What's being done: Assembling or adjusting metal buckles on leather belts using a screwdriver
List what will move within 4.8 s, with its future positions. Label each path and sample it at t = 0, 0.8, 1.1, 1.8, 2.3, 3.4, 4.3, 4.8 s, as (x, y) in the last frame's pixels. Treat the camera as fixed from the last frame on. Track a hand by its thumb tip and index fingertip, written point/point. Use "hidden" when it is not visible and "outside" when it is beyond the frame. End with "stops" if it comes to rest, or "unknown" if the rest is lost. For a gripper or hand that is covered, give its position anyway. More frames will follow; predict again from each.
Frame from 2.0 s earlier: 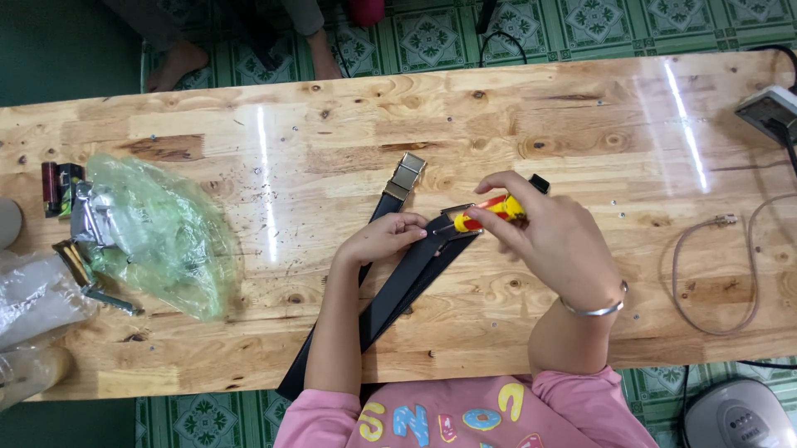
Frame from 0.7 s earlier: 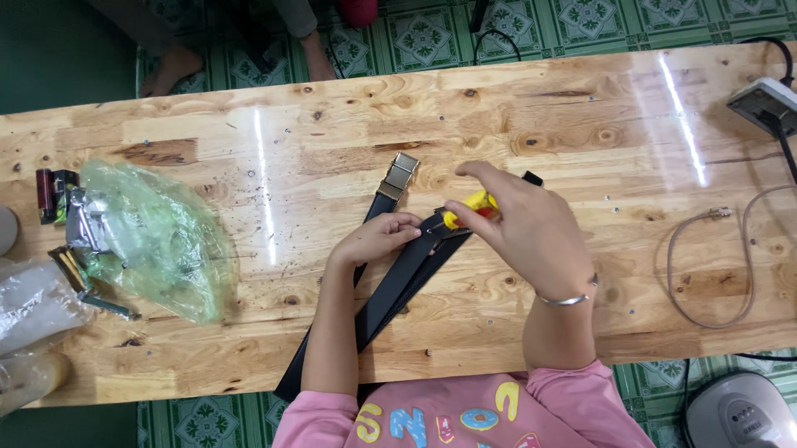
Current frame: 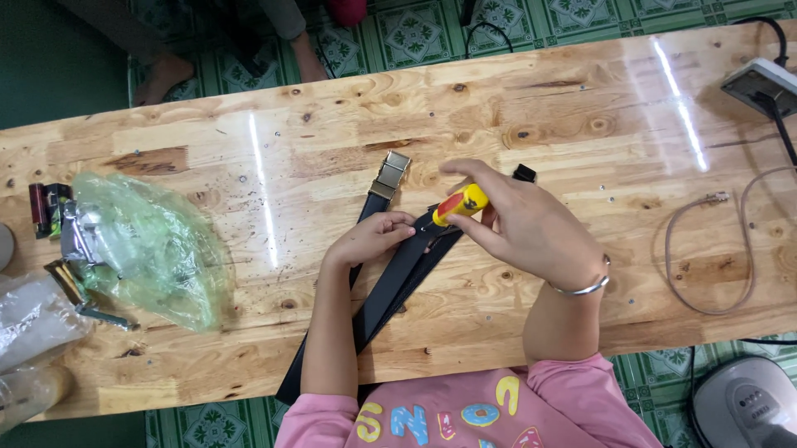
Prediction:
right hand: (448, 218)/(444, 175) (450, 225)/(421, 169) (434, 217)/(437, 171) (463, 221)/(433, 174) (457, 226)/(444, 186) (455, 220)/(451, 179) (459, 217)/(483, 197) (448, 226)/(462, 210)

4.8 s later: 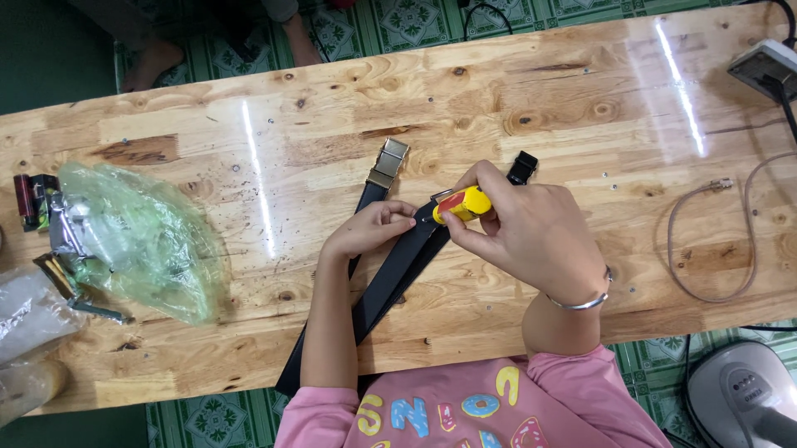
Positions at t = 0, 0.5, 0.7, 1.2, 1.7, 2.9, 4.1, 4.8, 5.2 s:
yellow and red screwdriver: (455, 208) (459, 198) (463, 196) (462, 196) (463, 199) (442, 206) (455, 214) (614, 151) (525, 184)
black belt with pin buckle: (391, 274) (391, 273) (391, 273) (392, 273) (390, 274) (391, 274) (391, 271) (382, 272) (392, 256)
left hand: (416, 221)/(422, 223) (416, 221)/(419, 220) (416, 221)/(420, 220) (414, 222)/(413, 212) (414, 221)/(418, 223) (415, 223)/(427, 214) (413, 219)/(424, 220) (399, 221)/(405, 204) (422, 213)/(417, 192)
right hand: (451, 215)/(465, 198) (461, 219)/(462, 162) (469, 217)/(469, 156) (468, 219)/(467, 157) (472, 225)/(468, 159) (432, 221)/(428, 172) (442, 226)/(476, 210) (618, 132)/(648, 93) (503, 217)/(521, 172)

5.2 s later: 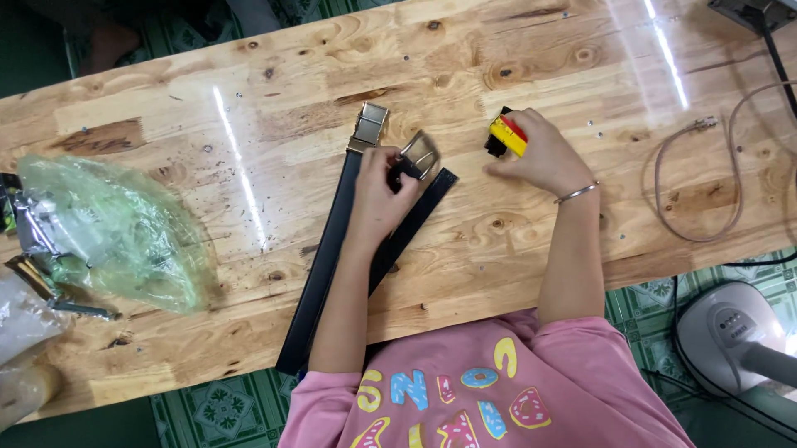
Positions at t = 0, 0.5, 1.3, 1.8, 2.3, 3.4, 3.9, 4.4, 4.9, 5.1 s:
yellow and red screwdriver: (509, 137) (514, 134) (517, 153) (500, 165) (500, 164) (504, 158) (501, 160) stops
black belt with pin buckle: (380, 224) (368, 244) (405, 172) stops
black belt strap with textured underside: (398, 241) (432, 198) (431, 200) (403, 247) (402, 247) (404, 242) (402, 247) stops
black clamp buckle: (498, 137) (500, 144) (480, 138) (461, 163) (461, 161) stops
left hand: (407, 177)/(400, 155) (452, 195)/(426, 178) (450, 200)/(431, 186) (448, 182)/(458, 183) (446, 184)/(457, 184) (447, 183)/(458, 182) (450, 184)/(461, 181) (438, 185)/(450, 192) stops
right hand: (490, 173)/(505, 124) (493, 159)/(500, 135) (487, 133)/(484, 128) (462, 160)/(462, 149) (463, 162)/(465, 148) (467, 153)/(468, 146) (464, 165)/(466, 146) (462, 165)/(463, 154) (462, 170)/(465, 158) (466, 171)/(469, 158)

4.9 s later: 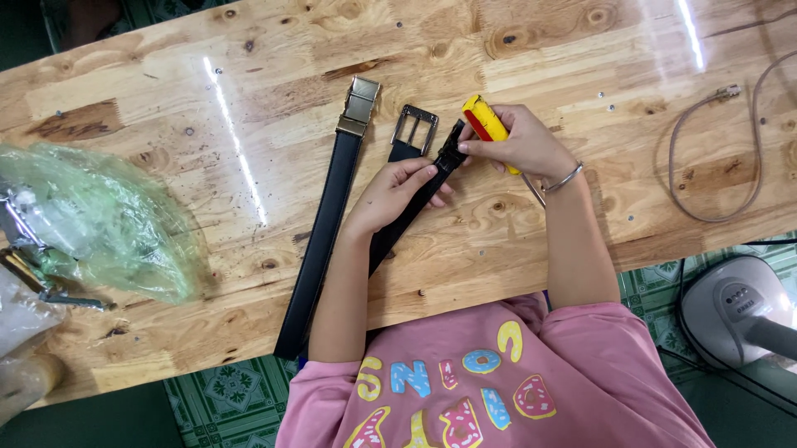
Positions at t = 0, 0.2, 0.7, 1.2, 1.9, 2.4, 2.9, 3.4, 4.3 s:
left hand: (435, 168)/(449, 169) (436, 170)/(449, 170) (441, 169)/(456, 165) (440, 168)/(454, 162) (446, 176)/(449, 175) (455, 184)/(455, 150) (443, 190)/(451, 147) (431, 180)/(444, 154) (446, 171)/(452, 148)

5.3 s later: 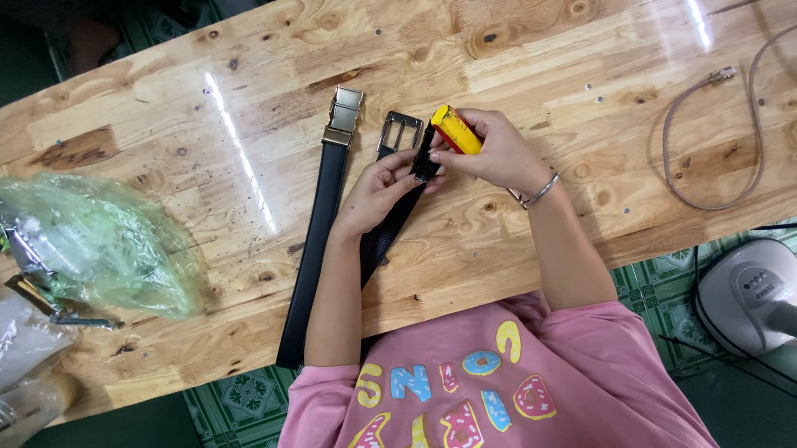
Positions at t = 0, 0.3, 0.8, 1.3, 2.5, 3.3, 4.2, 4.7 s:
yellow and red screwdriver: (466, 139) (464, 139) (466, 141) (464, 137) (486, 140) (486, 141) (514, 116) (481, 88)
black belt strap with textured underside: (385, 236) (384, 236) (383, 237) (388, 232) (387, 228) (389, 230) (421, 185) (373, 235)
black clamp buckle: (425, 154) (424, 154) (424, 151) (427, 144) (435, 135) (431, 150) (429, 144) (400, 168)
black belt with brass plate buckle: (320, 227) (320, 227) (320, 227) (320, 227) (320, 227) (320, 227) (320, 227) (312, 243)
left hand: (421, 176)/(429, 149) (420, 175)/(427, 148) (424, 171)/(429, 148) (429, 157)/(431, 141) (405, 176)/(415, 172) (417, 179)/(419, 166) (431, 170)/(427, 170) (346, 153)/(318, 132)
right hand: (435, 157)/(437, 140) (434, 155)/(434, 141) (433, 157)/(434, 140) (435, 149)/(435, 132) (443, 116)/(465, 114) (445, 112)/(456, 121) (557, 68)/(535, 85) (529, 67)/(510, 70)

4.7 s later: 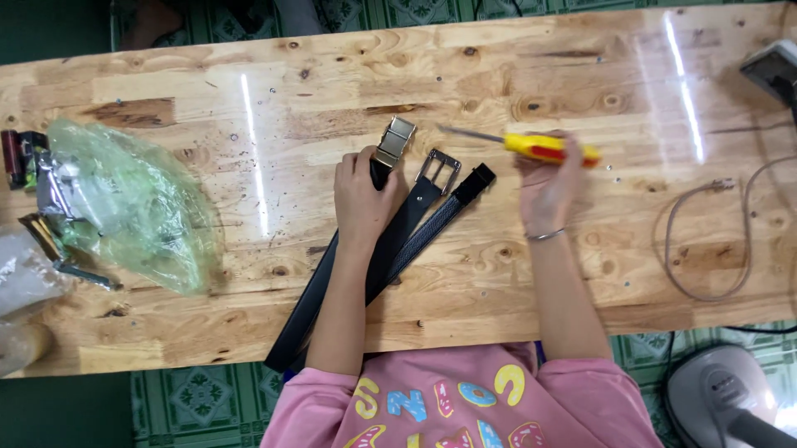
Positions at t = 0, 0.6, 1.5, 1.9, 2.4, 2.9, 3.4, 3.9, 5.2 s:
yellow and red screwdriver: (526, 146) (477, 163) (472, 167) (465, 169) (466, 171) (465, 173) (464, 174) (463, 175) (483, 170)
black belt with brass plate buckle: (334, 249) (347, 240) (318, 271) (323, 254) (325, 249) (324, 250) (323, 250) (323, 250) (356, 242)
left hand: (392, 173)/(372, 149) (385, 165)/(361, 135) (391, 168)/(369, 142) (389, 162)/(365, 144) (391, 161)/(367, 142) (390, 164)/(367, 141) (391, 165)/(367, 142) (388, 165)/(366, 141) (399, 166)/(387, 152)
right hand: (572, 137)/(554, 137) (510, 162)/(490, 153) (488, 161)/(472, 154) (474, 171)/(466, 153) (473, 166)/(463, 152) (471, 168)/(465, 160) (471, 169)/(465, 161) (470, 171)/(466, 164) (495, 159)/(485, 159)

